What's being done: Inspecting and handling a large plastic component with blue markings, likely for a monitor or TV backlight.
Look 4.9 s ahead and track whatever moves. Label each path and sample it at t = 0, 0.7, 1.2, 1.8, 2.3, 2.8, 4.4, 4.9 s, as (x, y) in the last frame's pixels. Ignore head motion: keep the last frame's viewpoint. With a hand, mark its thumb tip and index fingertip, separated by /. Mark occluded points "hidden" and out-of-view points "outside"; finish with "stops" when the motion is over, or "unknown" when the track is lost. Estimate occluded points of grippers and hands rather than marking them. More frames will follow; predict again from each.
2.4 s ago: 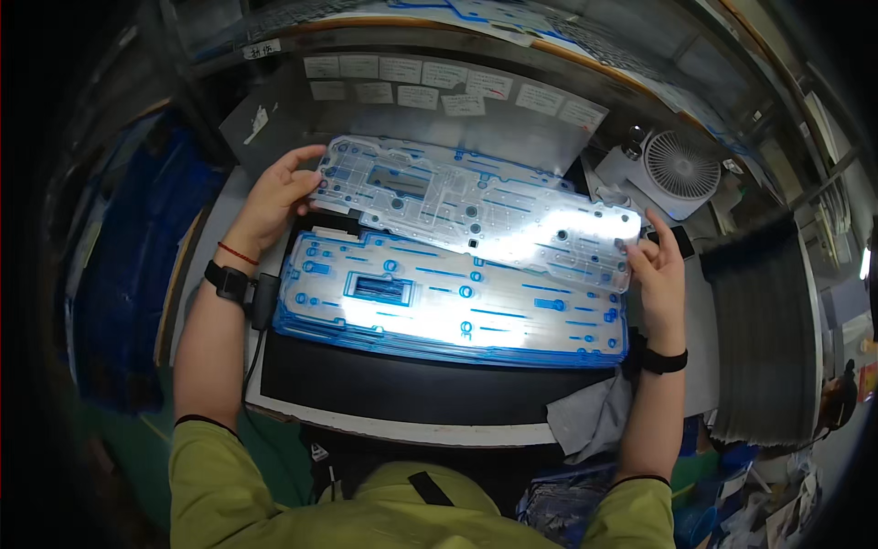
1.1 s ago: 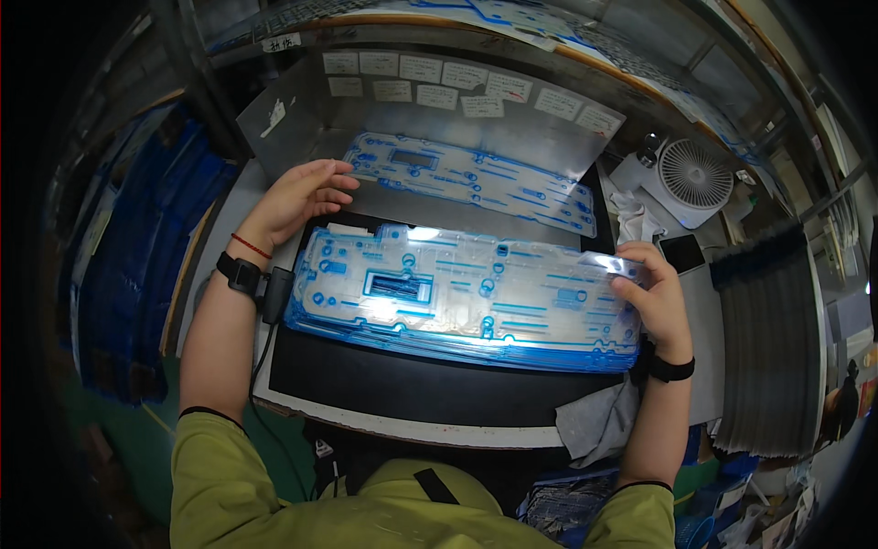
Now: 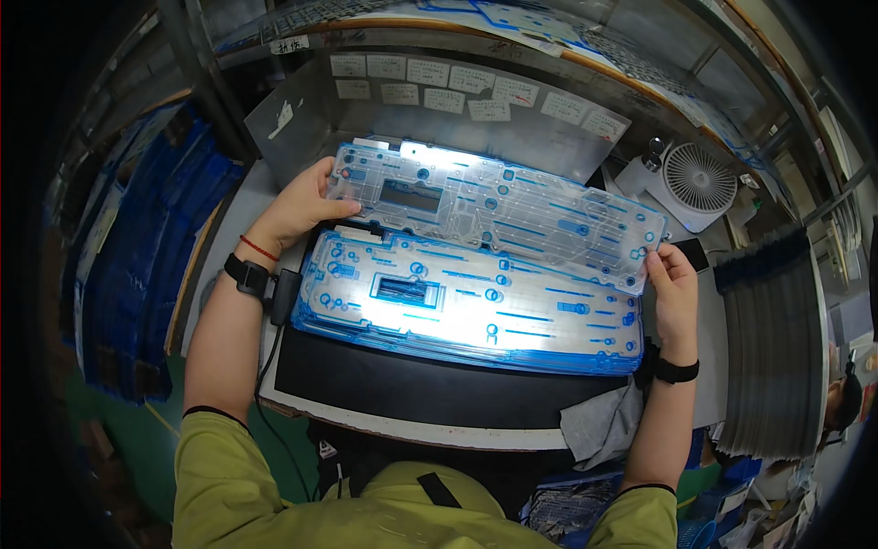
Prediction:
clear plastic sheet with blue markings: (494, 211) (496, 205) (506, 209) (514, 208) (514, 210) (530, 187) (479, 246) (485, 246)
left hand: (361, 197)/(364, 173) (345, 175)/(352, 171) (309, 145)/(320, 143) (95, 148)/(95, 125) unknown
right hand: (651, 255)/(645, 252) (645, 257)/(640, 254) (646, 257)/(641, 254) (644, 255)/(637, 249) (642, 254)/(634, 249) (662, 246)/(657, 238) (642, 256)/(637, 250) (647, 257)/(640, 253)

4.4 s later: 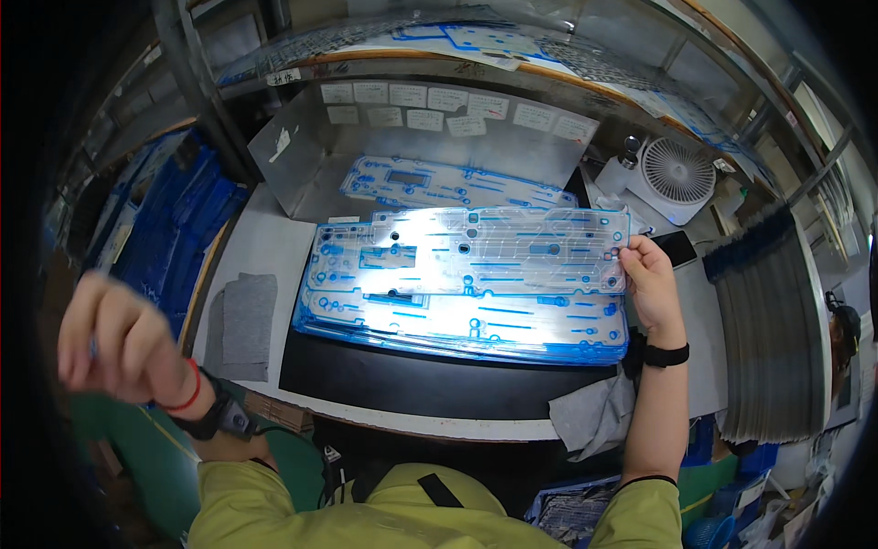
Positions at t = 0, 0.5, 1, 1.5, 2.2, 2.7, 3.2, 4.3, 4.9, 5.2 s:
clear plastic sheet with blue markings: (471, 253) (471, 252) (484, 234) (476, 212) (473, 212) (480, 215) (484, 212) (458, 182) stops
clear plastic sheet with blue markings: (468, 316) (468, 316) (468, 316) (468, 316) (468, 316) (468, 316) (468, 316) (475, 289) (481, 232) (485, 229)
left hand: (79, 373)/(87, 374) (87, 443)/(101, 473) (313, 146)/(333, 144) (343, 180)/(349, 192) (351, 191)/(358, 193) (350, 193)/(358, 187) (346, 190)/(354, 186) (342, 182)/(361, 191) (352, 194)/(361, 194) (349, 187)/(361, 188)
right hand: (625, 252)/(619, 246) (630, 252)/(623, 249) (644, 242)/(638, 237) (650, 241)/(642, 245) (631, 251)/(642, 222) (631, 250)/(640, 222) (629, 252)/(637, 225) (610, 268)/(611, 254) (637, 244)/(629, 240) (642, 243)/(631, 247)

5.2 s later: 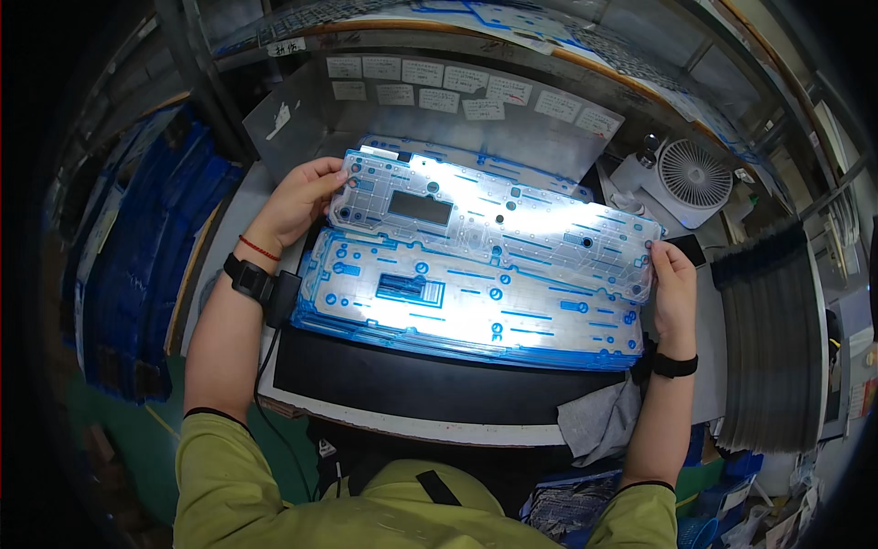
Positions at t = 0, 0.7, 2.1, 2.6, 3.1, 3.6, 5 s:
clear plastic sheet with blue markings: (495, 222) (495, 223) (489, 202) (477, 186) (477, 186) (477, 186) hidden
clear plastic sheet with blue markings: (480, 301) (480, 301) (480, 301) (487, 285) (488, 270) (486, 270) (495, 221)
left hand: (345, 171)/(358, 172) (330, 158)/(341, 164) (336, 167)/(348, 161) (337, 163)/(356, 168) (349, 186)/(360, 171) (353, 196)/(365, 181) (340, 165)/(352, 166)
right hand: (655, 244)/(642, 247) (666, 242)/(652, 244) (644, 251)/(651, 226) (625, 268)/(624, 263) (628, 263)/(623, 253) (628, 263)/(627, 253) (658, 245)/(648, 249)

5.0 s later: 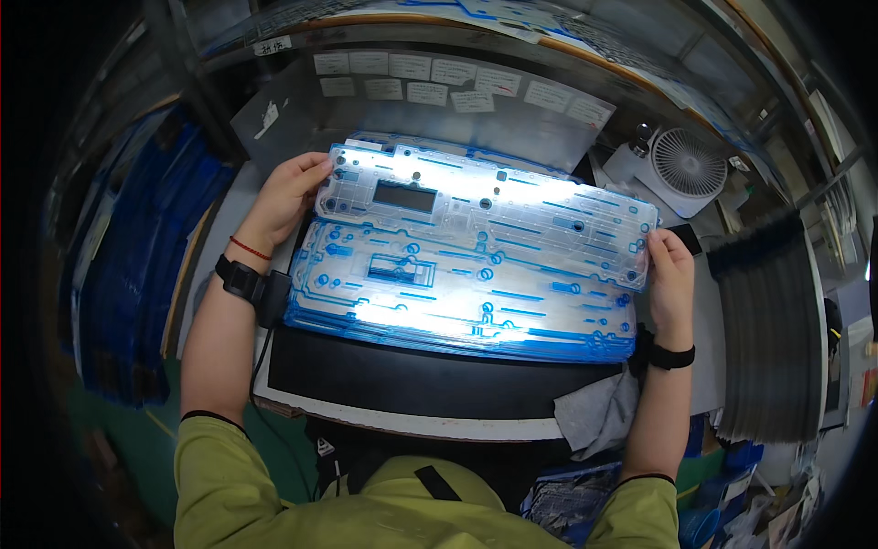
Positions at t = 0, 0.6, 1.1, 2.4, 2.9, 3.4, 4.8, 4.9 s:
clear plastic sheet with blue markings: (486, 213) (490, 188) (490, 208) (486, 213) (486, 210) (465, 175) (484, 177) (485, 176)
left hand: (329, 161)/(341, 162) (305, 150)/(319, 154) (328, 164)/(343, 163) (332, 171)/(341, 171) (332, 169)/(340, 169) (313, 157)/(325, 153) (398, 176)/(404, 168) (395, 169)/(401, 163)
right hand: (653, 234)/(643, 238) (660, 230)/(647, 236) (637, 246)/(650, 208) (638, 243)/(644, 210) (637, 243)/(644, 211) (624, 249)/(627, 227) (603, 262)/(602, 246) (605, 258)/(605, 241)

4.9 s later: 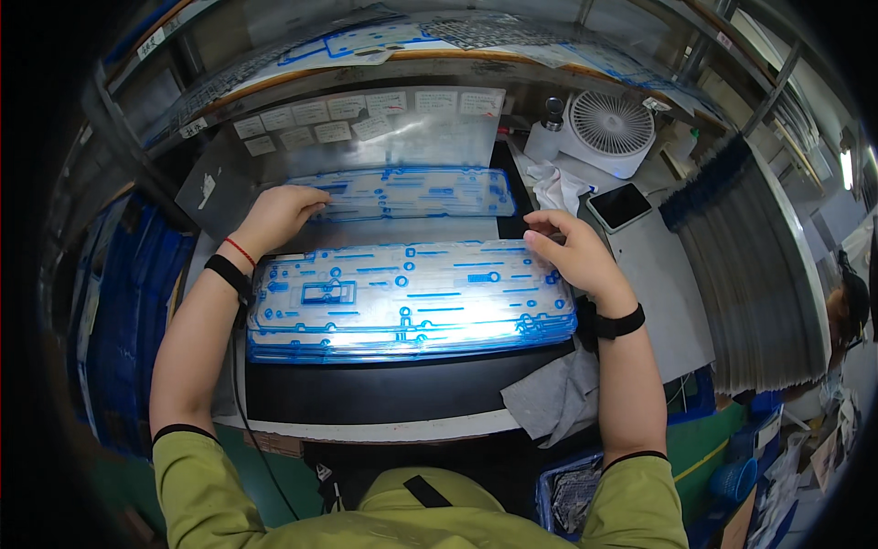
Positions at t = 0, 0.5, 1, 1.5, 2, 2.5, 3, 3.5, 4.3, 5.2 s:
clear plastic sheet with blue markings: (401, 192) (394, 193) (401, 236) (398, 241) (401, 232) (359, 200) (352, 195) (362, 189) stops
clear plastic sheet with blue markings: (410, 284) (410, 284) (410, 284) (410, 284) (410, 284) (410, 284) (410, 284) (396, 279) (389, 242) (385, 220)
left hand: (319, 208)/(325, 201) (318, 207)/(322, 201) (262, 238)/(288, 231) (262, 222)/(275, 219) (264, 223)/(278, 219) (257, 217)/(266, 210) (252, 212)/(260, 202) (251, 210)/(258, 205) (272, 231)/(283, 226) (258, 215)/(270, 215)
right hand: (528, 239)/(529, 223) (530, 240)/(529, 221) (546, 218)/(543, 197) (546, 234)/(551, 186) (549, 232)/(551, 190) (542, 234)/(543, 207) (533, 248)/(531, 237) (539, 238)/(535, 222) (553, 215)/(551, 207) (564, 207)/(556, 214)

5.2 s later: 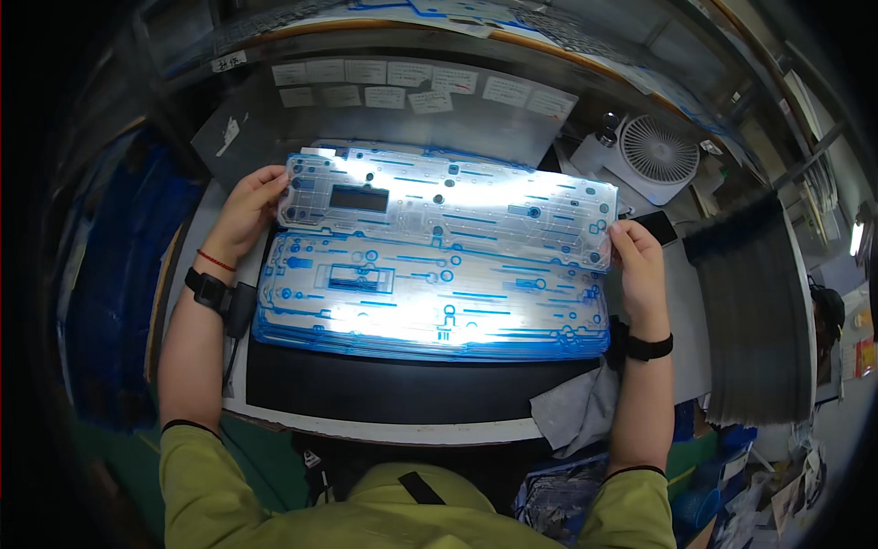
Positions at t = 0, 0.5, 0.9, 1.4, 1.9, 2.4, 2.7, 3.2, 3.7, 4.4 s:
clear plastic sheet with blue markings: (447, 207) (446, 221) (447, 214) (425, 170) (425, 170) hidden hidden hidden hidden hidden
clear plastic sheet with blue markings: (436, 287) (436, 287) (436, 287) (436, 287) (452, 232) (441, 222) (444, 203) (446, 198) (441, 212) (440, 213)
left hand: (286, 173)/(299, 175) (273, 163)/(286, 165) (292, 180)/(301, 178) (277, 168)/(289, 166) (295, 187)/(310, 189) (293, 184)/(304, 183) (289, 178)/(302, 178) (281, 171)/(295, 173) (286, 174)/(300, 165) (285, 173)/(302, 170)
right hand: (614, 227)/(604, 233) (620, 226)/(611, 222) (600, 238)/(606, 208) (575, 262)/(572, 248) (593, 241)/(593, 230) (604, 231)/(600, 221) (608, 230)/(601, 233) (616, 227)/(607, 233) (602, 236)/(606, 209) (600, 239)/(607, 209)

